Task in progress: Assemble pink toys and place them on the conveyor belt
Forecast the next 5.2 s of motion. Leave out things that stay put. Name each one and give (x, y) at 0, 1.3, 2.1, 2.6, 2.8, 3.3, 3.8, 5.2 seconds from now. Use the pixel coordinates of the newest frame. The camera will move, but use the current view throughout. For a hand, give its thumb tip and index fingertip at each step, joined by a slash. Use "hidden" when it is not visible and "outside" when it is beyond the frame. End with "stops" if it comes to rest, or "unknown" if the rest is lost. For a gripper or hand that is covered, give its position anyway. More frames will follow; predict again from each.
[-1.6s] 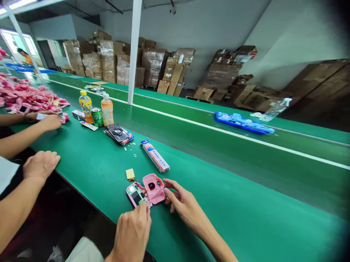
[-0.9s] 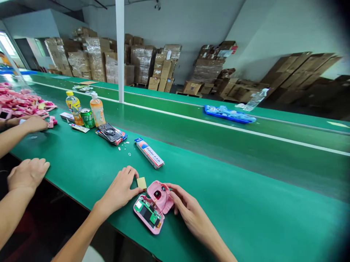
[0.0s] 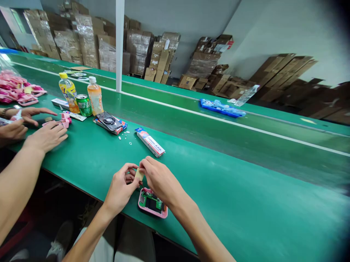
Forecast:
pink toy camera: (153, 202) (156, 197) (159, 192) (157, 192) (159, 192) (158, 191) (162, 197) (177, 188)
left hand: (143, 175)/(139, 168) (149, 192)/(158, 172) (147, 194)/(154, 177) (144, 193)/(151, 192) (145, 197)/(152, 193) (144, 207)/(152, 200) (149, 210)/(152, 202) (142, 166)/(152, 155)
right hand: (143, 169)/(140, 172) outside/(222, 245) (163, 198)/(152, 194) (162, 217)/(151, 204) (162, 216)/(150, 202) (166, 221)/(160, 211) (141, 165)/(153, 165) (169, 181)/(162, 170)

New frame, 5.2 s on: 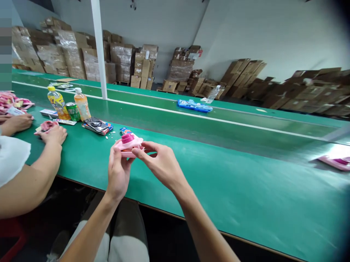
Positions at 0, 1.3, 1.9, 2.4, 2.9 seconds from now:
pink toy camera: (129, 145) (132, 153) (169, 126) stops
pink toy camera: (48, 128) (48, 128) (86, 129) (118, 151) (116, 169)
yellow adhesive backing paper: hidden (70, 133) (70, 133) (70, 133) (121, 164)
left hand: (117, 145)/(125, 140) (128, 154)/(131, 150) (92, 135)/(86, 127) (137, 165)/(128, 151) (118, 164)/(114, 161)
right hand: (132, 149)/(131, 147) (137, 160)/(142, 162) (166, 125)/(174, 125) (139, 160)/(136, 153) (122, 154)/(118, 150)

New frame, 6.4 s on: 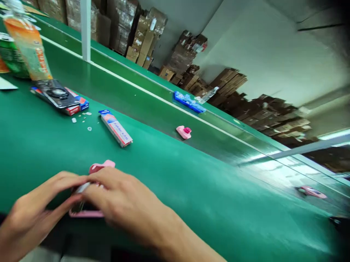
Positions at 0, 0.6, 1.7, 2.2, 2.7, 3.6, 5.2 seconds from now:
pink toy camera: (93, 191) (87, 201) (102, 187) (99, 189) (103, 192) hidden (95, 179)
right hand: (83, 207)/(81, 203) (94, 202)/(86, 204) (109, 213)/(97, 202) (129, 156)/(129, 165) (86, 164)/(107, 161) unknown

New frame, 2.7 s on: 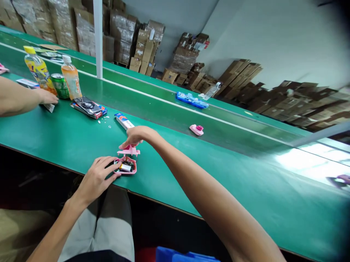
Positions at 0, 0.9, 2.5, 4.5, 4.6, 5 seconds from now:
pink toy camera: (126, 159) (107, 149) (123, 143) (197, 127) stops
left hand: (119, 173)/(123, 164) (101, 128)/(117, 132) (118, 135)/(119, 131) unknown
right hand: (114, 145)/(127, 143) (117, 133)/(107, 134) (132, 152)/(133, 150) (181, 129)/(186, 135) unknown

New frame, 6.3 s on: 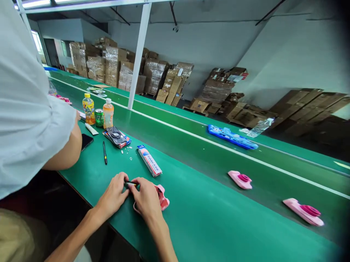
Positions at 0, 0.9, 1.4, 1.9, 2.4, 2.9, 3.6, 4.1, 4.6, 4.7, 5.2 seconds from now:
pink toy camera: (156, 199) (142, 204) (141, 198) (144, 202) (141, 198) (140, 199) (141, 202) (143, 205) (143, 210) (141, 210) (130, 191)
yellow adhesive backing paper: hidden (128, 188) (136, 232) hidden hidden hidden hidden hidden hidden hidden hidden
left hand: (128, 186)/(129, 182) (136, 189)/(137, 180) (132, 188)/(131, 178) (142, 214)/(145, 203) (136, 212)/(138, 188) (133, 200)/(135, 202) (135, 218)/(138, 208) (134, 219)/(141, 212) (132, 221)/(141, 217) (133, 223)/(139, 220) (115, 179)/(127, 171)
right hand: (131, 184)/(129, 184) (132, 185)/(130, 188) (153, 244)/(141, 238) outside (140, 214)/(132, 214) (145, 213)/(136, 208) (147, 224)/(139, 209) (158, 204)/(156, 210) (136, 193)/(146, 191) (138, 191)/(146, 192) (143, 184)/(134, 172)

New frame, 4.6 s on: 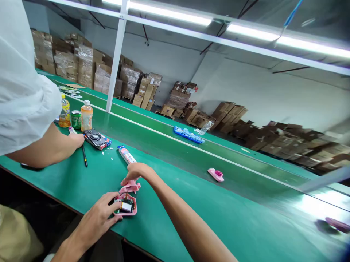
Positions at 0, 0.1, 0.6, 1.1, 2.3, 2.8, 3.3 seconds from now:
pink toy camera: (127, 199) (126, 199) (117, 180) (116, 176) (124, 192) (196, 165) (197, 165)
left hand: (118, 212)/(126, 206) (119, 212)/(124, 208) (104, 172)/(112, 166) (104, 166)/(115, 164) (119, 184)/(123, 178) (129, 204)/(130, 196) (132, 198)/(133, 191)
right hand: (120, 187)/(129, 183) (122, 184)/(129, 184) (127, 173)/(119, 166) (125, 173)/(127, 176) (126, 200)/(131, 199) (195, 163)/(199, 164) (185, 167)/(200, 167)

